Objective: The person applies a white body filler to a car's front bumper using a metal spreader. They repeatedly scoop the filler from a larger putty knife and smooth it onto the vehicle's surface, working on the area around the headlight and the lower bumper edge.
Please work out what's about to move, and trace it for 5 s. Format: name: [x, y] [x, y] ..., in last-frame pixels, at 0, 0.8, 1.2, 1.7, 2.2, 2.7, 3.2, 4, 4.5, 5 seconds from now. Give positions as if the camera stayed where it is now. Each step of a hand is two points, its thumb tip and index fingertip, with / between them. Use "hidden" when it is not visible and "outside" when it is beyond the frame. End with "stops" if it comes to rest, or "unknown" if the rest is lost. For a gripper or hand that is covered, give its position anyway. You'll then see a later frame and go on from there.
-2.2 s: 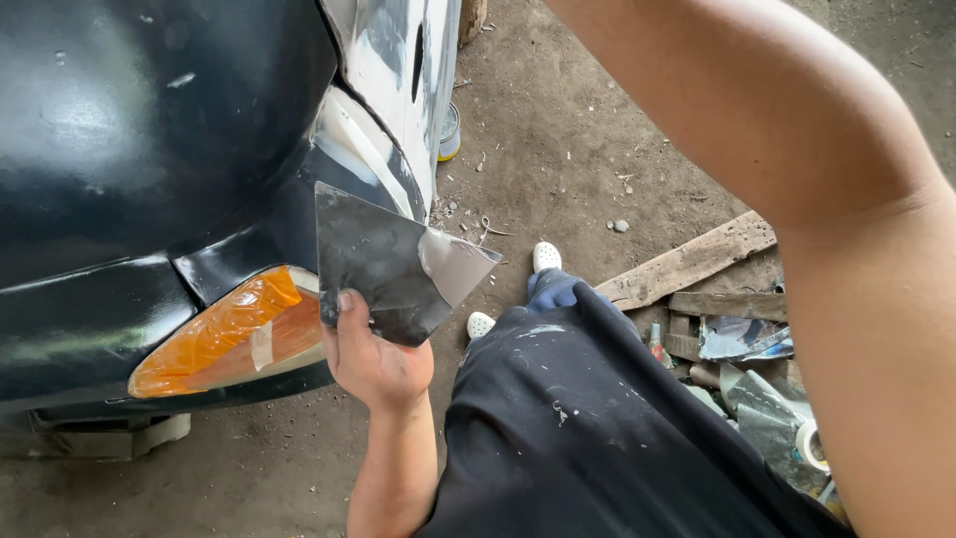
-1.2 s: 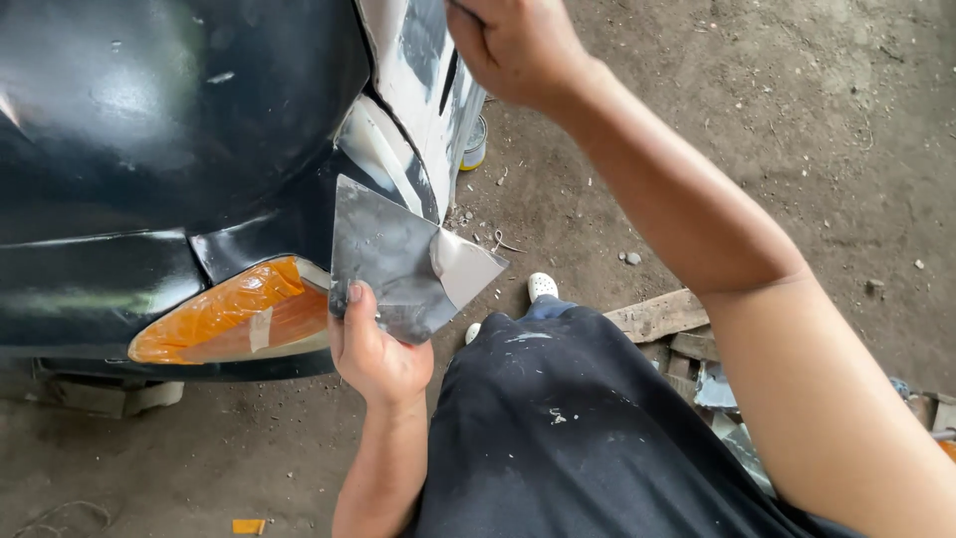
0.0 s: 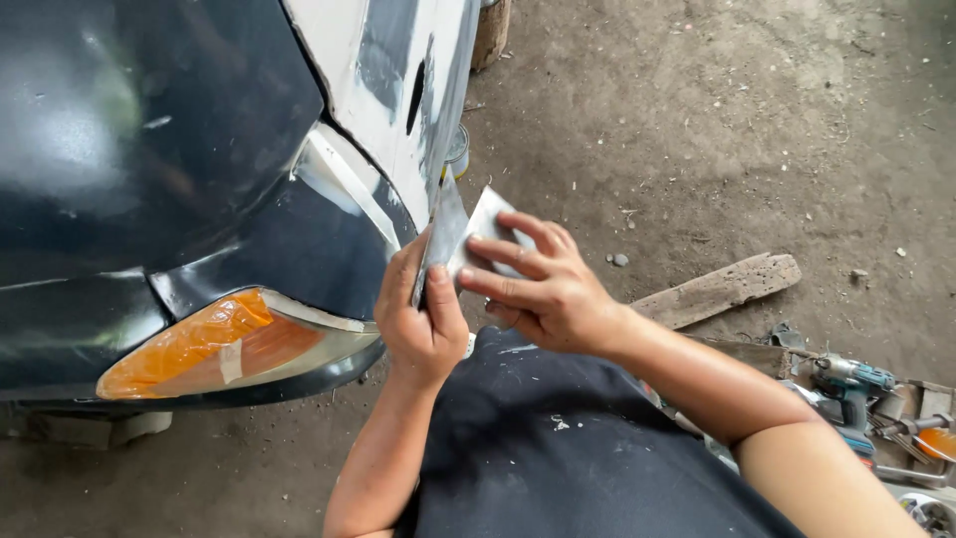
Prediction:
large triangular metal putty knife: [442, 236] [326, 258] [288, 320] [274, 346] [281, 359] [293, 320] [212, 386] [247, 362] [345, 310] [518, 190]
small metal filler spreader: [490, 236] [445, 231] [375, 102] [270, 162] [301, 164] [377, 170] [351, 140] [307, 143] [402, 278] [575, 136]
left hand: [439, 264]/[434, 232] [275, 276]/[275, 236] [237, 347]/[227, 307] [231, 384]/[206, 335] [236, 402]/[204, 359] [278, 372]/[244, 358] [203, 436]/[156, 427] [229, 412]/[196, 396] [330, 349]/[321, 326] [496, 198]/[485, 173]
right hand: [488, 307]/[468, 276] [469, 286]/[436, 258] [409, 141]/[367, 137] [315, 180]/[273, 192] [338, 183]/[293, 207] [420, 235]/[375, 245] [379, 186]/[336, 201] [353, 176]/[306, 194] [484, 309]/[423, 300] [577, 206]/[560, 153]

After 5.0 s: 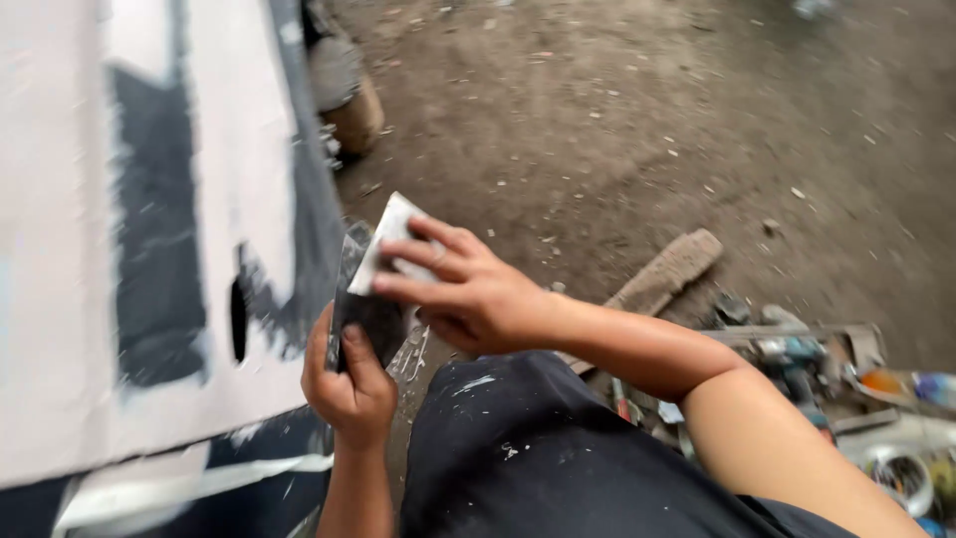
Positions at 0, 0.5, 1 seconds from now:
large triangular metal putty knife: [367, 306] [444, 241] [424, 235]
small metal filler spreader: [397, 251] [499, 257] [475, 233]
left hand: [345, 324]/[328, 301] [424, 264]/[416, 238] [396, 236]/[403, 218]
right hand: [426, 310]/[381, 280] [493, 317]/[467, 292] [513, 294]/[481, 263]

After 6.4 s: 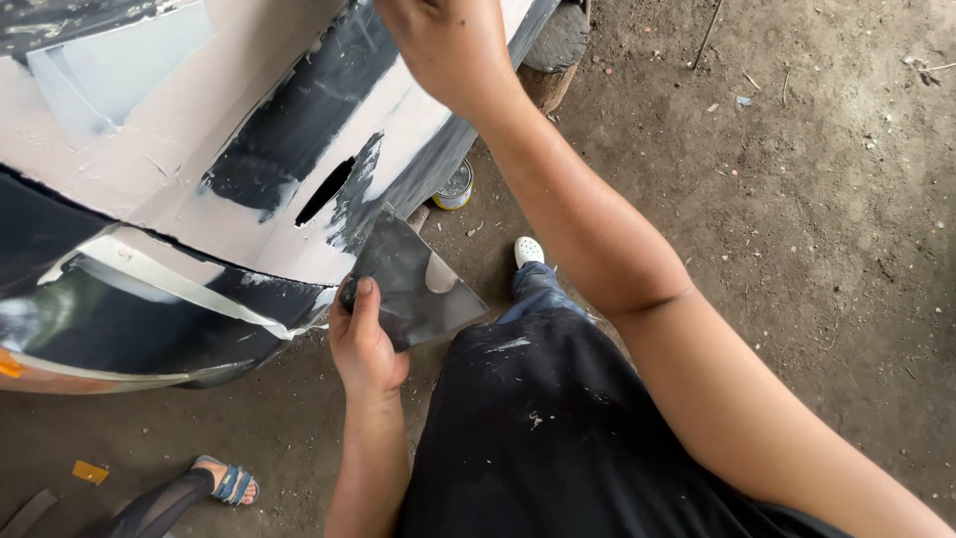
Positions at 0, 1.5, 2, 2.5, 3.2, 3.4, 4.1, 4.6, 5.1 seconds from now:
large triangular metal putty knife: [411, 287] [395, 257] [423, 239] [426, 241] [409, 274] [403, 280] [202, 303] [181, 359] [161, 389]
small metal filler spreader: hidden hidden hidden hidden [557, 55] [519, 86] [397, 287] [339, 200] [290, 219]
left hand: [365, 282]/[370, 258] [334, 259]/[325, 226] [378, 228]/[393, 202] [383, 229]/[395, 200] [365, 260]/[378, 232] [356, 270]/[370, 241] [115, 305]/[145, 271] [102, 364]/[135, 324] [81, 398]/[116, 356]

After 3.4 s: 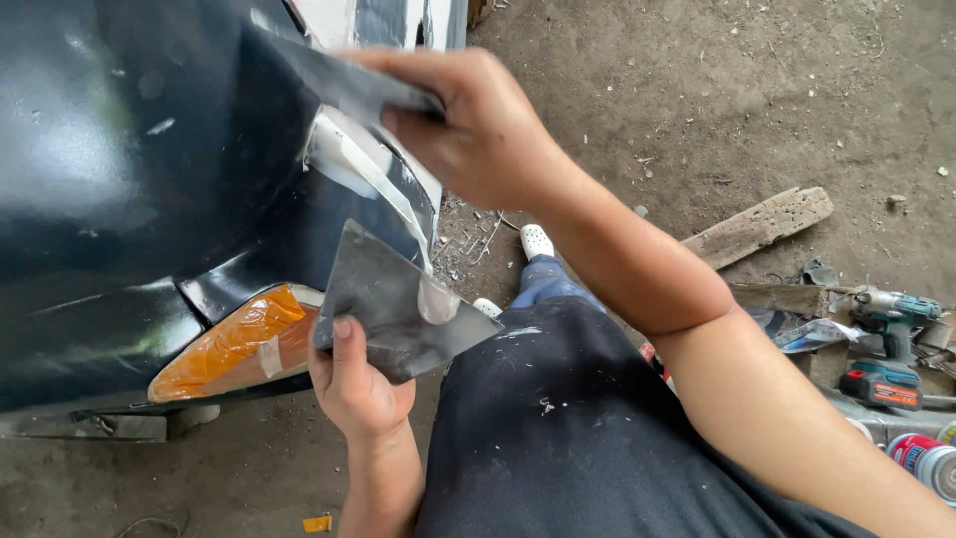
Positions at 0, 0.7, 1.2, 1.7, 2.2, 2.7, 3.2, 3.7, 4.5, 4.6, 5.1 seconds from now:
large triangular metal putty knife: [394, 305] [251, 418] [267, 466] [270, 494] [294, 444] [381, 281] [383, 189] [155, 254] [200, 238] stops
small metal filler spreader: [351, 82] [390, 315] [292, 276] [260, 321] [368, 476] [435, 288] [471, 195] [379, 85] [337, 68] [335, 70] [350, 80]
left hand: [347, 322]/[346, 289] [188, 459]/[196, 419] [214, 501]/[220, 459] [218, 532]/[225, 488] [245, 469]/[252, 430] [368, 319]/[364, 286] [341, 212]/[329, 190] [128, 295]/[64, 251] [132, 253]/[111, 198] stops
right hand: [400, 111]/[350, 49] [410, 332]/[366, 313] [324, 277]/[302, 268] [283, 306]/[262, 294] [393, 480]/[339, 473] [464, 348]/[408, 335] [504, 274]/[474, 212] [404, 159]/[371, 107] [362, 143]/[329, 84] [363, 145]/[329, 86] [382, 152]/[342, 95]

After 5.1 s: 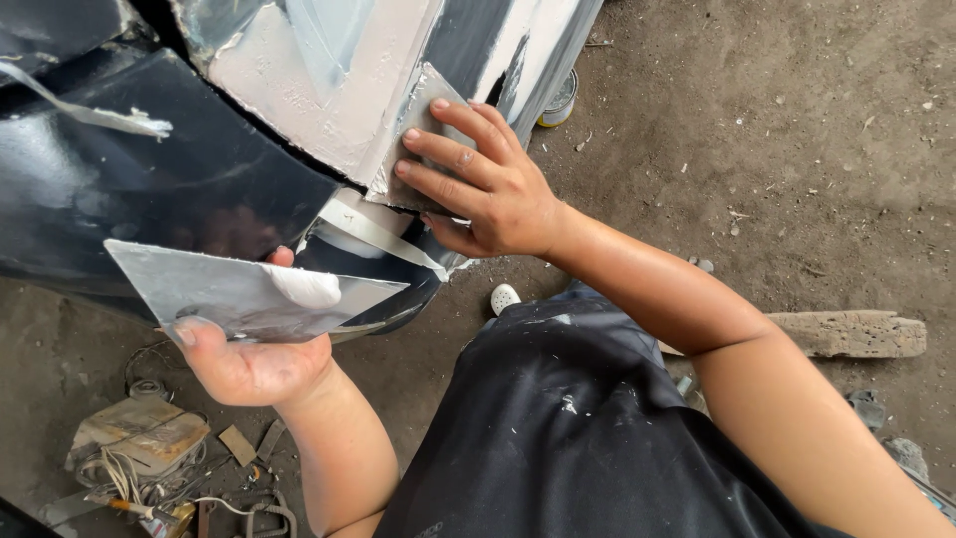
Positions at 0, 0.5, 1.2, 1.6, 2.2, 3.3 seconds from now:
large triangular metal putty knife: [243, 294] [232, 295] [213, 326] [205, 352] [205, 381] [152, 419]
small metal filler spreader: [420, 142] [438, 82] [449, 103] [411, 54] [438, 16] [400, 58]
left hand: [180, 321]/[179, 232] [177, 322]/[178, 243] [156, 347]/[151, 258] [154, 377]/[136, 294] [251, 349]/[176, 407] [88, 458]/[111, 409]
right hand: [433, 212]/[404, 165] [454, 154]/[425, 103] [473, 165]/[431, 121] [462, 106]/[411, 52] [474, 69]/[438, 11] [431, 124]/[389, 75]

